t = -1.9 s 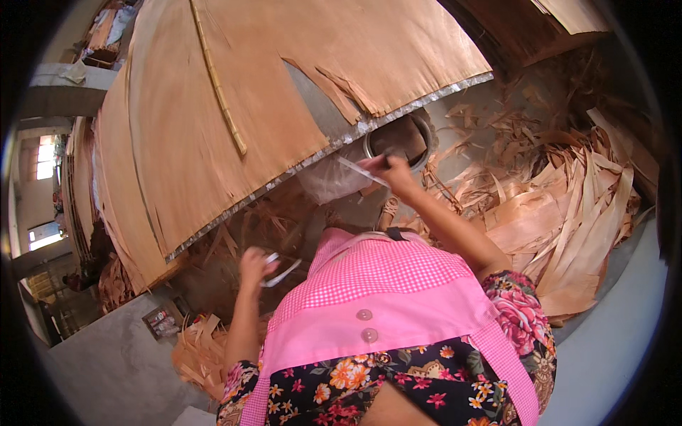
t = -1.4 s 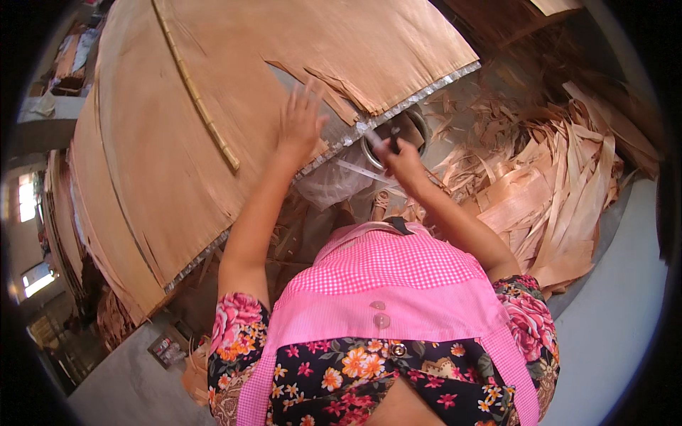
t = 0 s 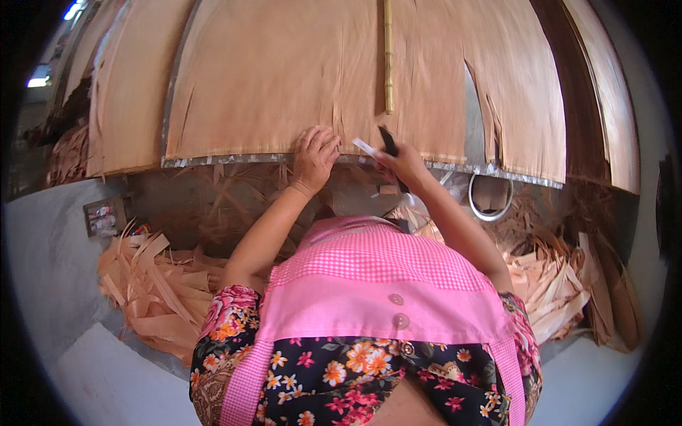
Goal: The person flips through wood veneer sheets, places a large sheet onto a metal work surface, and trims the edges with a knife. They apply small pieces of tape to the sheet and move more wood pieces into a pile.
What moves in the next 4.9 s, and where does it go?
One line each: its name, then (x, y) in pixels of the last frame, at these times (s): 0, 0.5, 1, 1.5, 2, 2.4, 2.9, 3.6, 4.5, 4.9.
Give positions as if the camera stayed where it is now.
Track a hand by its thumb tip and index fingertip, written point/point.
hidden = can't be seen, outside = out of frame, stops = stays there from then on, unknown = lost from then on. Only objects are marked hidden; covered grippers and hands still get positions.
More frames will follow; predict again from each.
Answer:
black utility knife: (390, 146) (365, 130) (358, 123) (368, 126) (349, 125) (343, 125) (370, 150) (363, 92) (186, 83) (120, 102)
white tape strip: (365, 147) (339, 133) (338, 135) (340, 128) (332, 139) (331, 137) (355, 161) (373, 135) (187, 118) (125, 130)
left hand: (336, 152)/(337, 137) (325, 155)/(325, 132) (337, 163)/(340, 144) (339, 160)/(341, 144) (336, 165)/(340, 150) (333, 163)/(335, 146) (339, 162)/(339, 140) (317, 127)/(315, 102) (134, 108)/(123, 104) (119, 121)/(116, 115)
right hand: (377, 155)/(378, 159) (352, 137)/(354, 142) (351, 137)/(359, 145) (351, 132)/(353, 139) (343, 141)/(353, 145) (343, 139)/(355, 144) (360, 163)/(364, 165) (354, 101)/(364, 107) (178, 89)/(184, 93) (117, 109)/(120, 112)

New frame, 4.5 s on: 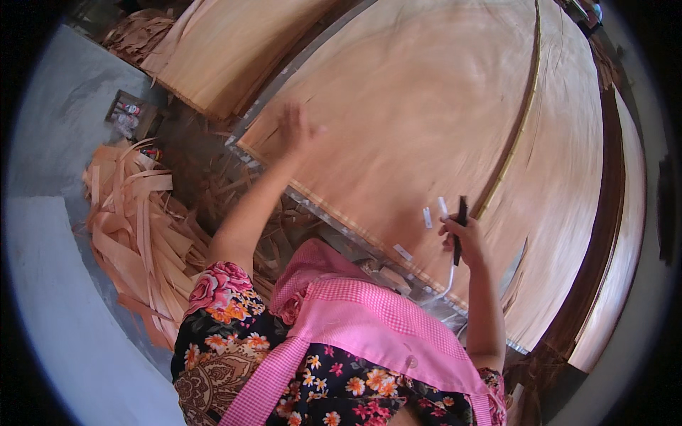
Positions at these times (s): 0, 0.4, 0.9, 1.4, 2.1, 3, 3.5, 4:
black utility knife: (460, 226) (299, 94) (287, 77) (253, 107) (257, 103) (441, 270) (433, 330) (339, 412)
white tape strip: (451, 266) (297, 146) (281, 135) (248, 151) (256, 148) hidden hidden hidden
left hand: (321, 127)/(306, 105) (271, 108)/(267, 93) (255, 91)/(264, 79) (230, 118)/(238, 107) (242, 118)/(248, 107) (361, 173)/(374, 159) (473, 208)/(481, 197) (475, 328)/(486, 328)
right hand: (448, 220)/(444, 223) (286, 97)/(288, 105) (278, 85)/(285, 89) (242, 113)/(243, 122) (242, 105)/(246, 113) (441, 261)/(431, 261) (435, 328)/(436, 321) (341, 411)/(338, 413)

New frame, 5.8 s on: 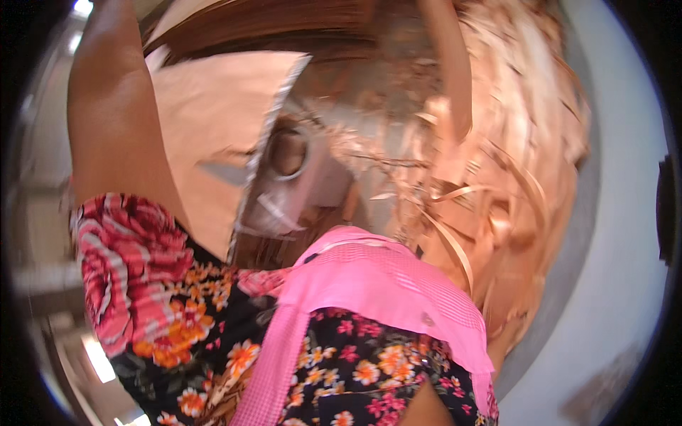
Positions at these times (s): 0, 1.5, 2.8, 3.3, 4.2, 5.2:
black utility knife: hidden (211, 157) (196, 181) (185, 175) (215, 197) (195, 158)
long veneer strip: (453, 64) (148, 183) (158, 178) (162, 177) (173, 178) (164, 171)
right hand: (495, 274)/(500, 271) (210, 166)/(212, 161) (192, 180)/(194, 182) (187, 177)/(188, 175) (219, 200)/(216, 192) (196, 161)/(194, 157)

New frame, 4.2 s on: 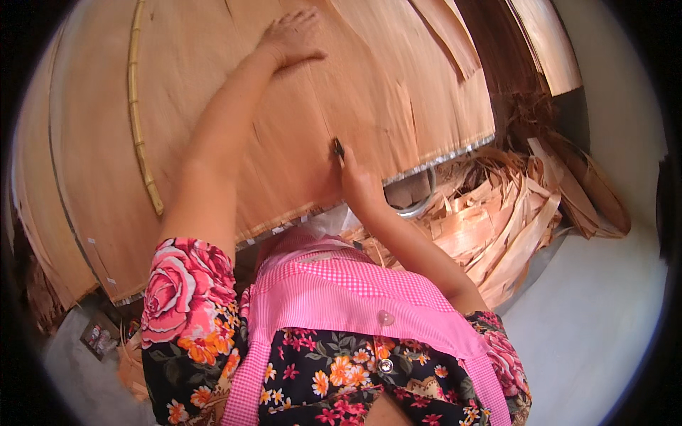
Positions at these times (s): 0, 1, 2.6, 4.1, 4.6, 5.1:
black utility knife: (340, 152) (377, 68) (505, 196) (456, 176) (456, 164) (477, 199)
white tape strip: hidden hidden hidden (330, 232) (326, 238) (454, 206)
long veneer strip: (346, 59) (340, 44) outside stops
pointed veneer patch: hidden hidden (480, 114) (412, 151) (394, 153) (388, 116)
left hand: (320, 54)/(317, 15) (321, 48)/(323, 13) (276, 33)/(270, 19) (376, 275)/(368, 263) (326, 241)/(328, 247) (435, 174)/(428, 163)
right hand: (351, 173)/(350, 150) (375, 75)/(372, 59) (488, 190)/(496, 186) (448, 172)/(452, 172) (445, 176)/(446, 158) (466, 209)/(454, 200)

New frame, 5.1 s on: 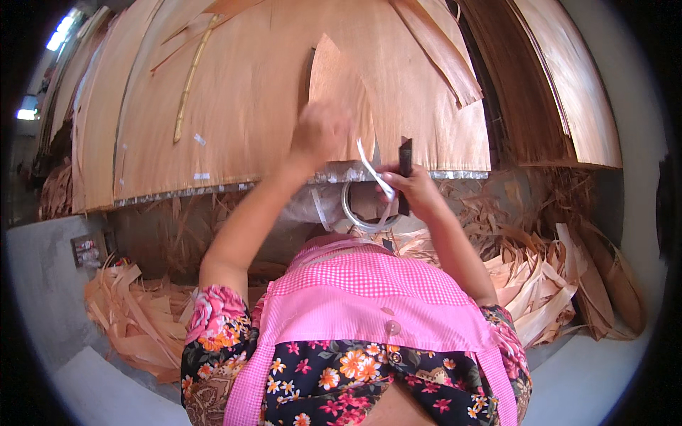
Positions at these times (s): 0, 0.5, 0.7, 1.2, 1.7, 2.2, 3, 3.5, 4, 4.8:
black utility knife: (405, 173) (388, 82) (358, 23) (270, 25) (234, 20) (232, 32) (455, 81) (366, 96) (327, 89) (351, 143)
white tape strip: (375, 173) (367, 128) (348, 82) (292, 75) (276, 55) (284, 59) (412, 102) (364, 135) (350, 157) (333, 154)
pointed veneer patch: (341, 94) (283, 120) stops
left hand: (350, 125)/(347, 117) (250, 73)/(241, 55) (249, 74)/(240, 55) (239, 74)/(225, 57) (245, 67)/(232, 50) (234, 53)/(226, 40) (284, 107)/(280, 85) (298, 121)/(289, 95) (306, 114)/(307, 95) (331, 182)/(335, 165)
right hand: (385, 175)/(379, 170) (366, 88)/(366, 78) (337, 35)/(336, 27) (258, 40)/(261, 37) (229, 33)/(226, 29) (233, 40)/(243, 36) (454, 56)/(448, 59) (347, 108)/(354, 114) (321, 109)/(330, 114) (342, 156)/(348, 162)

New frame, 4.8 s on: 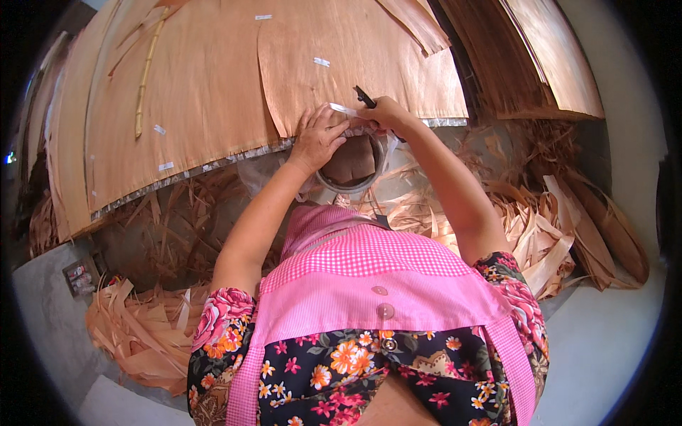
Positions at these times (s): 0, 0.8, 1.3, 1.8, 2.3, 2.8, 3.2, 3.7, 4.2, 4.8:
black utility knife: (368, 101) (384, 138) (285, 102) (280, 125) (269, 54) (263, 2) outside (433, 5) (431, 7) (167, 184)
white tape strip: (347, 111) (362, 139) (285, 124) (310, 152) (298, 98) (237, 4) outside hidden hidden hidden
long veneer strip: (413, 21) (413, 21) (413, 21) (413, 21) (413, 21) (413, 21) (413, 21) outside outside outside
left hand: (342, 140)/(348, 122) (357, 137)/(352, 115) (280, 137)/(277, 129) (286, 154)/(268, 127) (249, 76)/(247, 58) (235, 40)/(222, 15) (274, 59)/(285, 59) (249, 85)/(239, 67) (250, 76)/(242, 58) (153, 142)/(171, 116)
right hand: (357, 113)/(363, 120) (371, 148)/(371, 155) (279, 124)/(282, 128) (293, 128)/(302, 126) (263, 64)/(271, 69) (237, 4)/(238, 12) outside (426, 11)/(430, 15) (430, 6)/(436, 12) (160, 195)/(161, 189)

